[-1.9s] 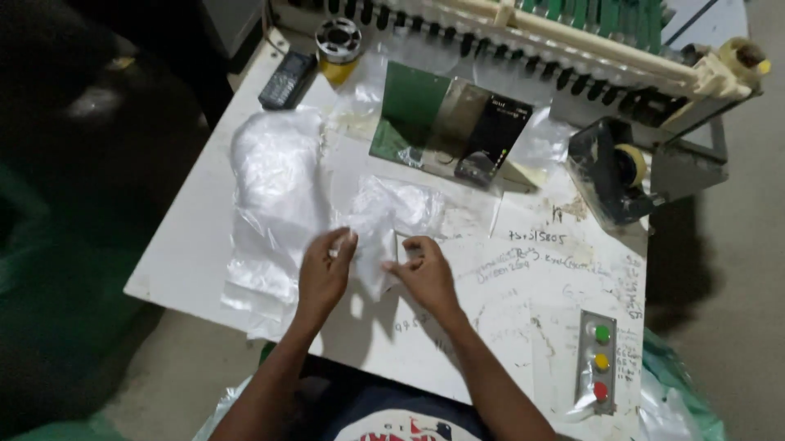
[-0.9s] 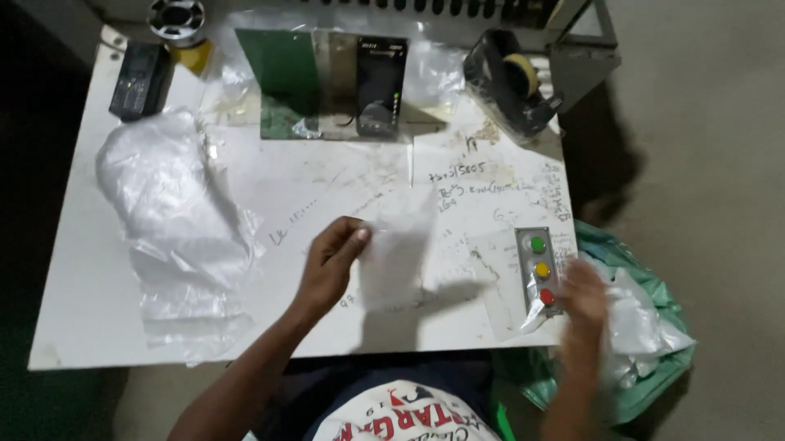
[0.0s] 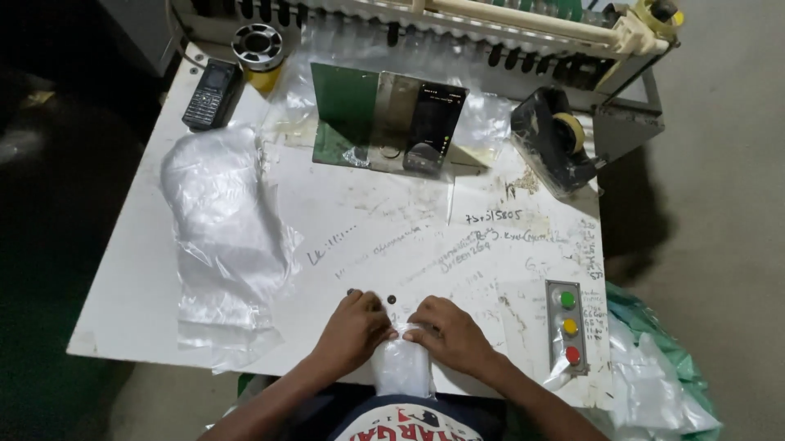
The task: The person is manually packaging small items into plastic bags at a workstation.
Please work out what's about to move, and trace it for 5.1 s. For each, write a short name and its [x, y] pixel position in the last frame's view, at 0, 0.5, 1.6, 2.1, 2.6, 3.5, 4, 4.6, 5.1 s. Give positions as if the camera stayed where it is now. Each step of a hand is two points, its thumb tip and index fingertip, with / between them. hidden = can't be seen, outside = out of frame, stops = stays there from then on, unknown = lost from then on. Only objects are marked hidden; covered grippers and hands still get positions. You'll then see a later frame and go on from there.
small packet of folded plastic bags: [401, 361] [398, 359] [400, 264] [662, 366] hidden hidden hidden hidden hidden
bundle of clear plastic bags: [294, 81] [294, 81] [294, 81] [294, 81] [294, 81] [261, 164] [371, 309] [416, 234] [395, 267]
bundle of clear plastic bags: [487, 116] [487, 116] [487, 116] [487, 116] [487, 116] [515, 194] [508, 213] stops
left hand: [397, 333]/[387, 331] [393, 338]/[382, 343] [423, 287]/[423, 291] [377, 213]/[384, 208] [260, 55]/[293, 90] [311, 201]/[308, 190] [360, 283]/[365, 271] [406, 259]/[391, 250] [377, 279]/[368, 275]
right hand: [406, 331]/[410, 326] [436, 327]/[427, 321] [430, 275]/[437, 290] [629, 382]/[644, 373] [498, 147]/[502, 159] [471, 270]/[478, 216] [393, 266]/[388, 271] [407, 266]/[414, 258] [413, 296]/[430, 275]

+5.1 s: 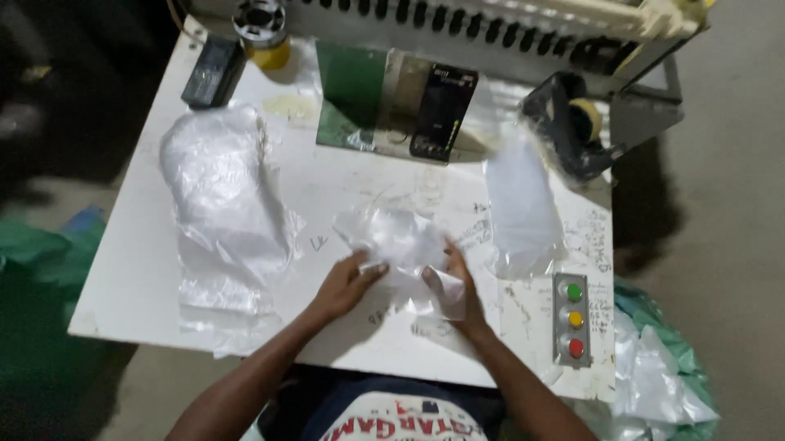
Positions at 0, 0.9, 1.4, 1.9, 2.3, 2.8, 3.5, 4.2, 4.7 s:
bundle of clear plastic bags: [405, 255] [420, 257] [461, 273] [528, 268] [437, 287] [447, 285] [457, 266] [428, 237] [375, 261]
clear plastic wrapper bag: hidden hidden [235, 282] [369, 274] [405, 267] [422, 279] [445, 264] [425, 237] [377, 261]
left hand: [386, 267]/[376, 262] [415, 244]/[408, 244] [248, 282]/[232, 287] [361, 254]/[363, 252] [363, 245]/[392, 263] [417, 271]/[401, 263] [422, 266]/[424, 258] [457, 282]/[457, 280] [374, 255]/[378, 226]
right hand: [423, 284]/[441, 264] [433, 277]/[439, 268] [465, 288]/[475, 255] [525, 305]/[543, 292] [457, 310]/[434, 286] [462, 309]/[459, 280] [455, 282]/[457, 251] [450, 261]/[445, 280] [389, 249]/[383, 251]

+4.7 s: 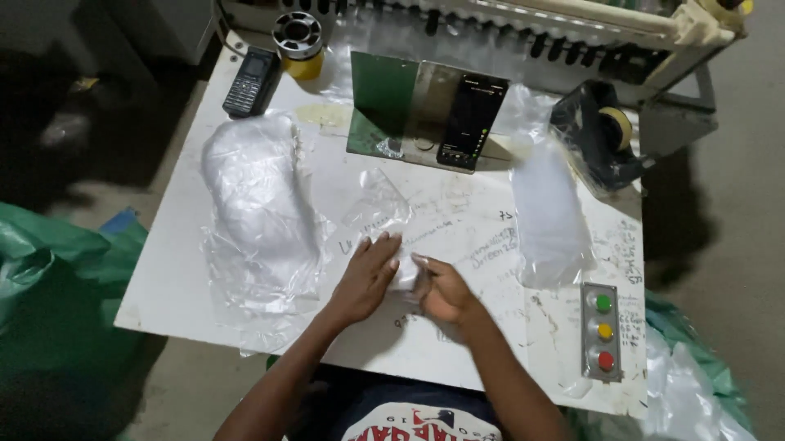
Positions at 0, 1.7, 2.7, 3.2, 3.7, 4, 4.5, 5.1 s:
bundle of clear plastic bags: [549, 214] [571, 235] [481, 284] [511, 250] [500, 248] [493, 254] [501, 270] [521, 279]
left hand: [400, 261]/[404, 233] [499, 283]/[503, 277] [506, 272]/[465, 253] [498, 258]/[499, 256] [480, 258]/[471, 239] [483, 224]/[456, 210] [487, 262]/[484, 255] [285, 287]/[273, 302]
right hand: [414, 256]/[408, 257] [563, 246]/[572, 232] [489, 275]/[488, 261] [529, 275]/[519, 261] [482, 319]/[503, 262] [488, 276]/[492, 249] [495, 279]/[509, 263] [521, 290]/[537, 272]

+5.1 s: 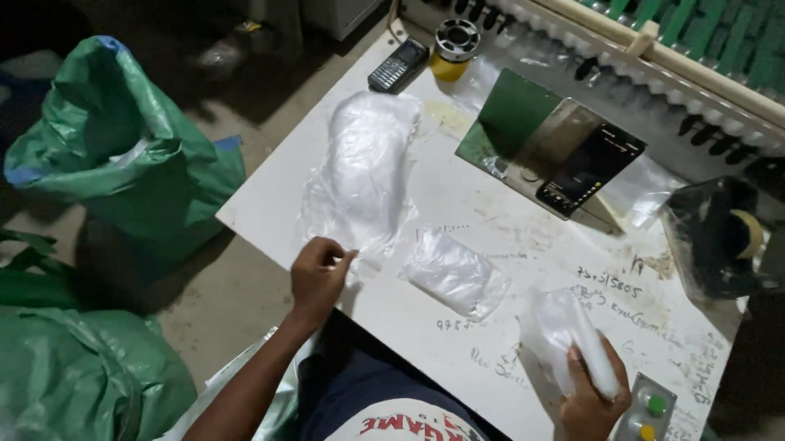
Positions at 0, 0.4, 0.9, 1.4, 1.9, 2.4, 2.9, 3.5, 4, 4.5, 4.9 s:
bundle of clear plastic bags: [574, 341] [560, 349] outside [582, 361] [592, 352] [601, 328] [593, 310] [564, 308] [585, 317] [526, 323] [515, 294]
clear plastic wrapper bag: [358, 245] [357, 220] [538, 337] [598, 340] [587, 338] [594, 316] [592, 304] [568, 309] [588, 318] hidden hidden
left hand: [357, 249]/[343, 256] [371, 224]/[368, 227] [542, 307]/[539, 311] [578, 307]/[556, 300] [546, 302]/[545, 306] [539, 308]/[553, 302] [564, 301]/[562, 299] [570, 343]/[573, 347] [565, 358]/[573, 361] [518, 352]/[538, 325] [532, 338]/[547, 312]
right hand: [573, 349]/[596, 340] [561, 359]/[578, 344] outside [580, 390]/[571, 353] [614, 387]/[611, 349] [584, 347]/[592, 336] [590, 327]/[615, 318] [573, 336]/[579, 326] [590, 341]/[579, 326] [587, 345]/[583, 333] [569, 333]/[575, 304]

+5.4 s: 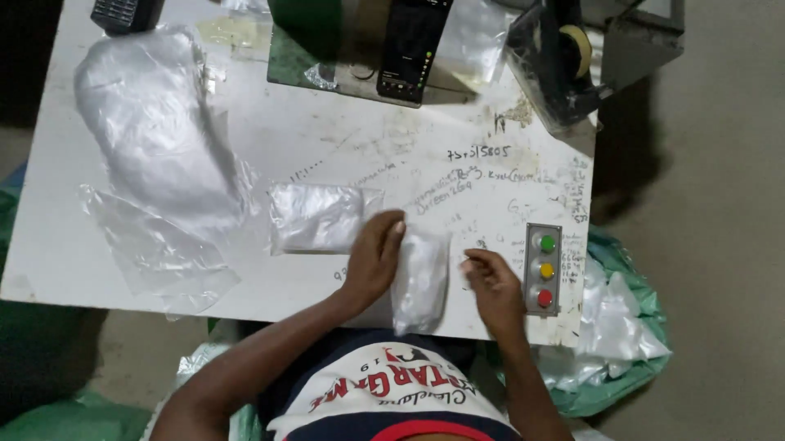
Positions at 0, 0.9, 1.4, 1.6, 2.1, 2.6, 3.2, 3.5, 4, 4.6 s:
bundle of clear plastic bags: [319, 218] [319, 218] [319, 218] [319, 218] [319, 218] [319, 218] [374, 280] [379, 292] [374, 297] [352, 192]
bundle of clear plastic bags: [420, 282] [430, 308] [397, 184] [403, 183] [405, 188] [436, 224] [475, 175] stops
left hand: [404, 219]/[412, 217] [432, 276]/[425, 270] [403, 205]/[400, 196] [406, 202]/[410, 198] [425, 210]/[426, 214] [412, 219]/[407, 206] [362, 234]/[369, 232] [374, 254]/[375, 239] [375, 271]/[366, 261] [344, 219]/[339, 214]
right hand: [461, 264]/[462, 250] [446, 278]/[450, 284] [638, 77]/[618, 84] [603, 62]/[596, 73] [512, 179]/[502, 177] [450, 224]/[453, 202] [401, 272]/[404, 259] [391, 258]/[390, 245] [386, 270]/[395, 268] [609, 57]/[591, 82]

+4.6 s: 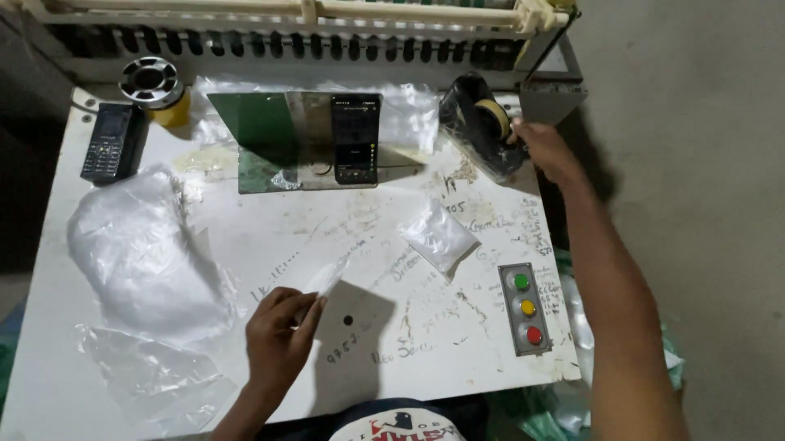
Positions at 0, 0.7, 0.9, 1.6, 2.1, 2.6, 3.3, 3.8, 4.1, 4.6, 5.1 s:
bundle of clear plastic bags: [325, 279] [377, 279] [394, 296] [645, 311] hidden hidden hidden hidden hidden hidden hidden
bundle of clear plastic bags: [438, 235] [438, 235] [438, 235] [647, 305] hidden hidden hidden hidden hidden hidden hidden
bundle of clear plastic bags: [215, 116] [215, 116] [215, 116] [215, 116] [215, 116] [236, 94] [323, 295] [364, 241] [347, 282] [331, 280] [343, 323]
bundle of clear plastic bags: [410, 116] [410, 116] [410, 116] [410, 116] [410, 116] [421, 118] [452, 225] stops
left hand: [322, 305]/[318, 301] [379, 296]/[380, 297] [384, 277]/[388, 279] [273, 226]/[261, 218] [170, 117]/[213, 140] [236, 106]/[223, 104] [305, 281]/[300, 252] [366, 271]/[360, 260] [340, 306]/[337, 301] [305, 268]/[282, 260] [300, 337]/[291, 319]
right hand: [519, 120]/[513, 139] [386, 279]/[396, 283] [404, 296]/[405, 252] [620, 332]/[630, 330] [426, 158]/[452, 160] [420, 125]/[434, 115] [377, 308]/[373, 252] [375, 269]/[377, 252] [388, 312]/[370, 291] [350, 298]/[344, 271] [357, 336]/[350, 299]

